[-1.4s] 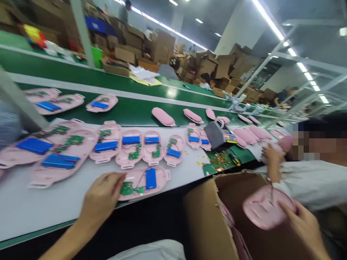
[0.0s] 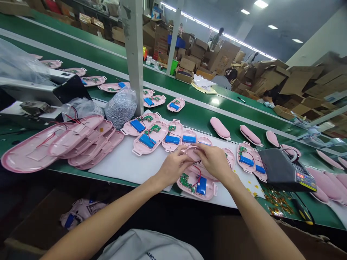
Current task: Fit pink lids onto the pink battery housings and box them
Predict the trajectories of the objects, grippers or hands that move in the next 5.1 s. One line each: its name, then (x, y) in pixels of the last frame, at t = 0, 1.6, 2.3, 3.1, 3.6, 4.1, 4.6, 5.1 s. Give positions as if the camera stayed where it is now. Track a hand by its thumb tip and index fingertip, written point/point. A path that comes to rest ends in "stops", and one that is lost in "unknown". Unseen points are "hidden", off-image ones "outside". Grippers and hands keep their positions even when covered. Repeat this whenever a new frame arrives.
pink lid: (198, 156) hidden (192, 160) (185, 156) (181, 154) (191, 154) (194, 154) (190, 154)
right hand: (197, 151)/(191, 147) (296, 183)/(295, 185) (186, 155)/(189, 158) (314, 178)/(300, 183) (296, 179)/(296, 181) (186, 168)/(183, 170) (185, 165)/(185, 169) (181, 165)/(183, 170)

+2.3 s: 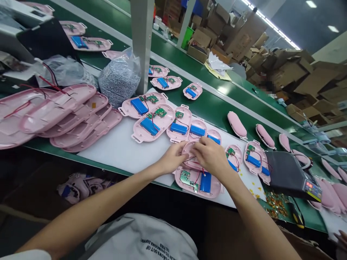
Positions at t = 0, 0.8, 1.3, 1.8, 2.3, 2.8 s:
pink lid: (196, 154) (189, 149) (185, 146) (196, 147) (199, 148) (196, 148)
right hand: (193, 149)/(195, 153) (321, 189)/(303, 191) (301, 187)/(300, 188) (191, 164)/(188, 165) (192, 161)/(190, 165) (186, 160)/(187, 165)

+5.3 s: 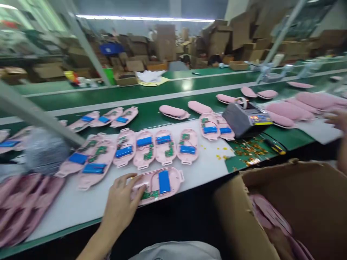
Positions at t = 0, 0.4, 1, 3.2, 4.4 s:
pink lid: hidden (319, 212) (130, 174) (117, 178) (131, 165)
pink battery housing: (156, 185) (152, 183) (146, 195) stops
left hand: (138, 188)/(139, 179) (137, 176)/(137, 176) (119, 180)/(124, 179) (130, 175)/(136, 169) (131, 167)/(132, 164)

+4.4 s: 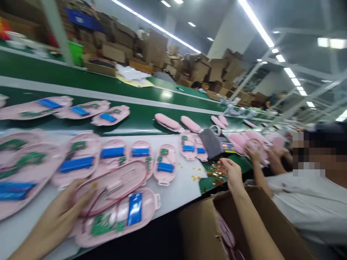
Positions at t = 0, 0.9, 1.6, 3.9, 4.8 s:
pink lid: (110, 188) (103, 191) (103, 243) (163, 123) (163, 123)
pink battery housing: (117, 217) (117, 217) (110, 250) hidden hidden
left hand: (103, 186)/(102, 181) (79, 202)/(89, 198) outside/(109, 230) (74, 210)/(79, 204) (91, 207)/(91, 191)
right hand: (219, 156)/(219, 159) (92, 210)/(100, 212) outside/(110, 198) unknown

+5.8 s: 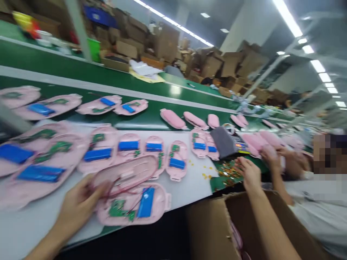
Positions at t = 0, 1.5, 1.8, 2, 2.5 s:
pink lid: (125, 174) hidden (121, 174) (115, 181) (96, 187)
right hand: (236, 156)/(236, 160) (240, 151)/(236, 157) (231, 156)/(230, 157) (150, 182)/(148, 183) (101, 203)/(104, 208)

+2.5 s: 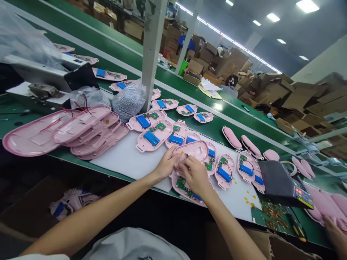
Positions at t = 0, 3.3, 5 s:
pink lid: (191, 152) (232, 129) (232, 129)
pink lid: hidden outside (195, 162)
left hand: (182, 153)/(184, 149) (181, 162)/(183, 158) (187, 157)/(184, 149)
right hand: (183, 164)/(181, 168) outside (186, 152)/(183, 148)

